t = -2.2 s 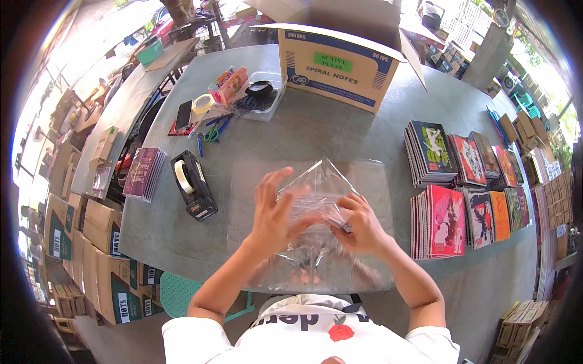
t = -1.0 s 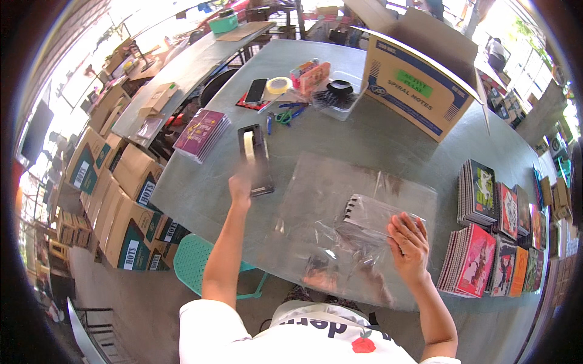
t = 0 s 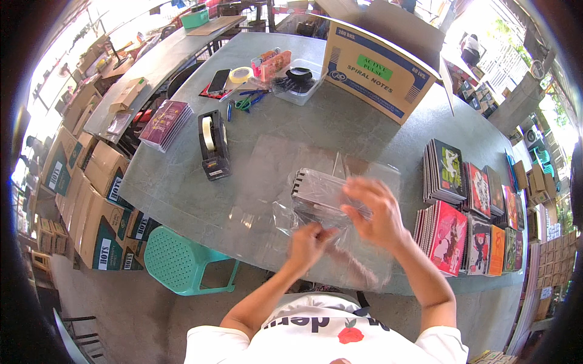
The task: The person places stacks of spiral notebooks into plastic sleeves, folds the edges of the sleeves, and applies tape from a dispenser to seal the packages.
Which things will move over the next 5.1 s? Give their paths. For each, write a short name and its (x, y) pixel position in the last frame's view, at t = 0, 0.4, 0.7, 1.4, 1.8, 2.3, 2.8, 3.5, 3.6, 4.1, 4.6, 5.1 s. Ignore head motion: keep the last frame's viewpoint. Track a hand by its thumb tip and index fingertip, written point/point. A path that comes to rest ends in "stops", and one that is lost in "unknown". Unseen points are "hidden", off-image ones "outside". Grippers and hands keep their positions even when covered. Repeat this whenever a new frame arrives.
plastic-wrapped notebook stack with purple cover: (330, 196) (342, 195) (347, 191) (348, 203) (339, 207) (342, 204) (353, 214) (337, 208) (341, 207) (339, 203) (345, 204) (334, 209)
left hand: (337, 232)/(327, 235) (325, 224)/(324, 207) (320, 220)/(306, 178) (313, 179)/(317, 185) (325, 264)/(341, 232) (297, 252)/(305, 248) (338, 223)/(343, 222) (329, 187)/(329, 165) (301, 203)/(309, 183) (324, 242)/(323, 183) (324, 201)/(330, 187) (313, 238)/(320, 231)
right hand: (346, 213)/(346, 186) (384, 227)/(389, 173) (364, 201)/(372, 177) (390, 207)/(364, 198) (358, 244)/(375, 218) (347, 238)/(344, 219) (345, 241)/(341, 221) (339, 247)/(337, 228) (342, 246)/(341, 225) (344, 225)/(348, 219) (351, 211)/(354, 195) (350, 239)/(346, 219)

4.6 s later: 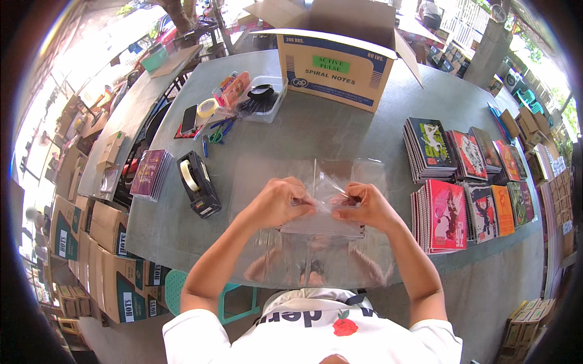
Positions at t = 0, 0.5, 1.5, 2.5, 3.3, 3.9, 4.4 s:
plastic-wrapped notebook stack with purple cover: (322, 217) (315, 222) (313, 223) (304, 269) (142, 233) (139, 216) (146, 221)
left hand: (306, 215)/(310, 200) (305, 252)/(309, 245) (203, 218)/(205, 227) (283, 278)/(282, 269) (170, 248)/(147, 233) (162, 234)/(142, 215) (327, 172)/(322, 152)
right hand: (336, 218)/(336, 201) (339, 246)/(330, 228) (343, 238)/(313, 219) (322, 270)/(322, 267) (256, 264)/(256, 255) (270, 286)/(271, 277) (351, 296)/(349, 282)

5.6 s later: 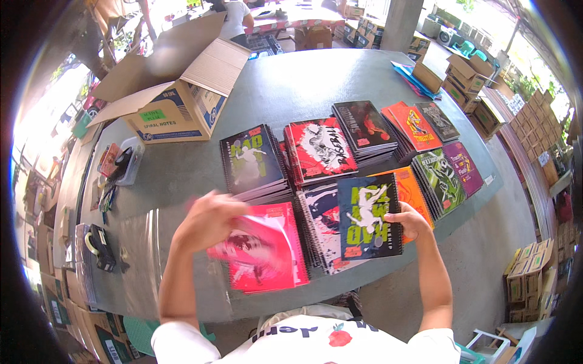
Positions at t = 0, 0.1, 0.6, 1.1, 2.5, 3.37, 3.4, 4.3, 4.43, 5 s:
stack of assorted spiral notebooks: (369, 217) (364, 216) (408, 187) (405, 190) (448, 185) (473, 210) (468, 211) (468, 203) (463, 210) (465, 219)
pink tennis notebook: (255, 244) (292, 218) (405, 185) hidden hidden hidden hidden hidden hidden hidden
white and navy karate notebook: (323, 223) (326, 223) (338, 223) (406, 189) hidden hidden hidden hidden hidden hidden
orange gymnastics notebook: (410, 193) (410, 193) (410, 193) (410, 193) (465, 173) hidden hidden hidden hidden hidden
black basketball notebook: (363, 125) (363, 125) (363, 125) (363, 125) (363, 123) (480, 209) (475, 210) hidden hidden hidden
green soccer notebook: (441, 180) (441, 180) (441, 180) (441, 180) hidden (457, 157) (466, 153) hidden hidden hidden
orange-red volleyball notebook: (414, 126) (414, 126) (414, 126) (414, 126) (414, 126) (414, 126) (414, 126) (479, 194) (476, 205) (483, 190)
black jiu-jitsu notebook: (437, 120) (437, 120) (437, 120) (437, 120) (437, 120) (437, 120) (437, 120) (437, 120) (438, 116) (465, 221)
left hand: (243, 227)/(246, 220) (307, 231)/(312, 230) (347, 263)/(349, 245) (334, 152)/(319, 151) (372, 127)/(355, 108) (455, 181)/(460, 174) (460, 176)/(467, 168) (471, 163)/(466, 158) (443, 140)/(446, 133) (457, 177)/(469, 176)
right hand: (385, 217)/(378, 208) (382, 205)/(373, 203) (427, 189)/(418, 177) (423, 188)/(412, 174) (463, 188)/(450, 179) (487, 214)/(481, 208) (484, 216)/(477, 210) (493, 210)/(478, 205) (480, 216)/(472, 213) (478, 219)/(473, 214)

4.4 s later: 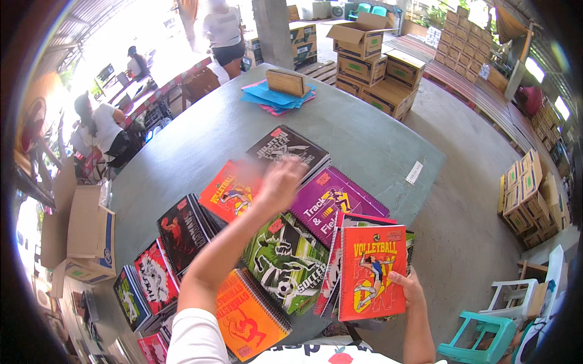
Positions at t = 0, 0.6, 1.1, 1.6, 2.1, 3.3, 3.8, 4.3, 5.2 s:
stack of assorted spiral notebooks: (367, 268) (367, 285) (367, 271) (371, 280) outside outside outside outside outside
orange-red volleyball notebook: (373, 271) (383, 243) hidden hidden hidden hidden hidden hidden hidden
black jiu-jitsu notebook: (288, 150) (364, 292) (371, 271) hidden hidden hidden hidden hidden hidden
purple track and field notebook: (333, 204) (334, 198) (324, 138) (377, 267) hidden hidden hidden hidden hidden
left hand: (301, 186)/(304, 173) (334, 236)/(359, 221) (295, 140)/(297, 134) (305, 282)/(347, 277) outside outside outside outside outside
right hand: (394, 271)/(390, 259) (387, 285)/(388, 263) (394, 274)/(385, 263) (398, 283)/(394, 265) outside outside outside outside outside

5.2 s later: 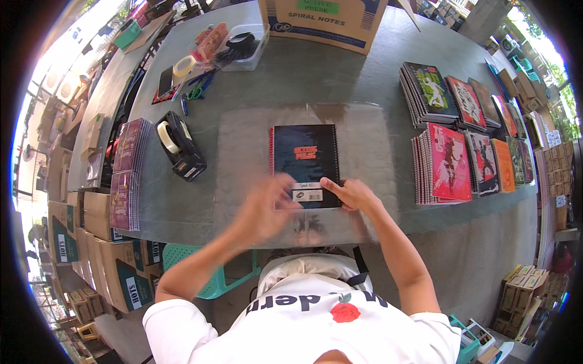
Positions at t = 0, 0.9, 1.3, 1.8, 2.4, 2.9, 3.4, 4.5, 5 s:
navy badminton notebook: (305, 167) (298, 168) (298, 168) (298, 168) (298, 168) (297, 168) (301, 168) (303, 168) (303, 143)
left hand: (300, 218)/(293, 193) (372, 226)/(364, 219) (372, 238)/(376, 222) (364, 230)/(365, 227) (355, 234)/(357, 228) (273, 155)/(256, 143) (295, 151)/(279, 123) (296, 238)/(296, 213) (284, 175)/(281, 178)
right hand: (322, 182)/(342, 202) (375, 215)/(384, 219) (380, 207)/(390, 204) (390, 200)/(392, 202) (382, 180)/(367, 193) (354, 167)/(363, 176) (290, 185)/(299, 187) (359, 168)/(366, 167) (354, 167)/(366, 176)

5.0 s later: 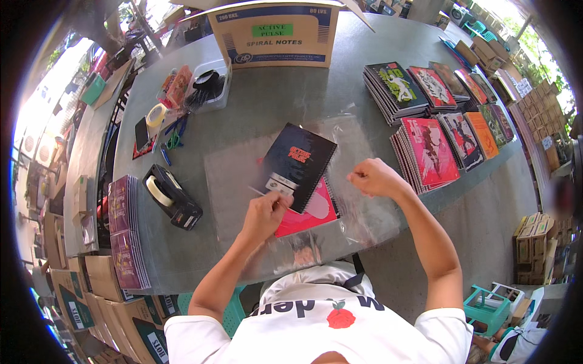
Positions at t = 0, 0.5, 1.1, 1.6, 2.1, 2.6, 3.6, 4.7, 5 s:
stack of assorted spiral notebooks: (303, 196) (304, 194) (296, 186) stops
clear plastic sheet: (305, 191) (302, 190) (296, 194) (289, 195) (289, 182) (287, 183) (279, 184) (302, 195) (294, 200)
navy badminton notebook: (296, 167) (299, 165) (295, 183) (292, 190) stops
left hand: (286, 202)/(283, 205) (273, 168)/(256, 145) (283, 218)/(269, 207) (276, 175)/(255, 157) (294, 138)/(292, 113) (287, 130)/(288, 129) (219, 149)/(222, 143) (298, 195)/(295, 194) (304, 209)/(294, 203)
right hand: (349, 180)/(362, 186) (355, 185)/(363, 191) (319, 193)/(326, 196) (297, 204)/(304, 204) (284, 209)/(285, 208) (279, 200)/(282, 177) (270, 197)/(269, 162) (294, 214)/(282, 172) (268, 194)/(260, 159)

